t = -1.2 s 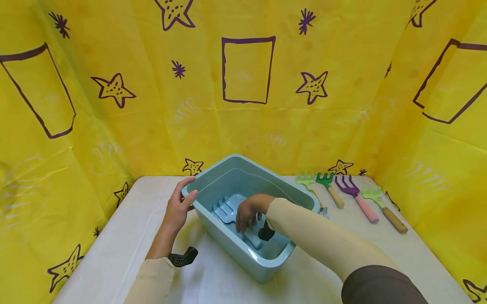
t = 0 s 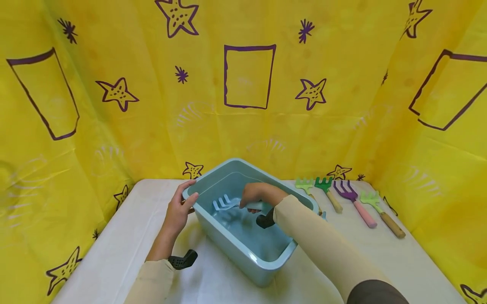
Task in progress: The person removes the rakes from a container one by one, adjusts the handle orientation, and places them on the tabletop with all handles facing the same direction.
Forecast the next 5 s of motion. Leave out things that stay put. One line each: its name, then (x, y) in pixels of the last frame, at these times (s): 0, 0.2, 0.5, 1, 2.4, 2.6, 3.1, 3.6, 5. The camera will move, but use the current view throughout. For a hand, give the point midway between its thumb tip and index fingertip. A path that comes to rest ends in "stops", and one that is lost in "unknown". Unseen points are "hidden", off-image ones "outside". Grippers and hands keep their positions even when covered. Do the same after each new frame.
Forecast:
light blue toy rake: (240, 204) (238, 200) (241, 190) (259, 173) (329, 197) (335, 205) (350, 228) (358, 241) (354, 241)
right hand: (240, 210) (239, 207) (239, 196) (256, 177) (327, 200) (335, 208) (349, 231) (358, 244) (354, 244)

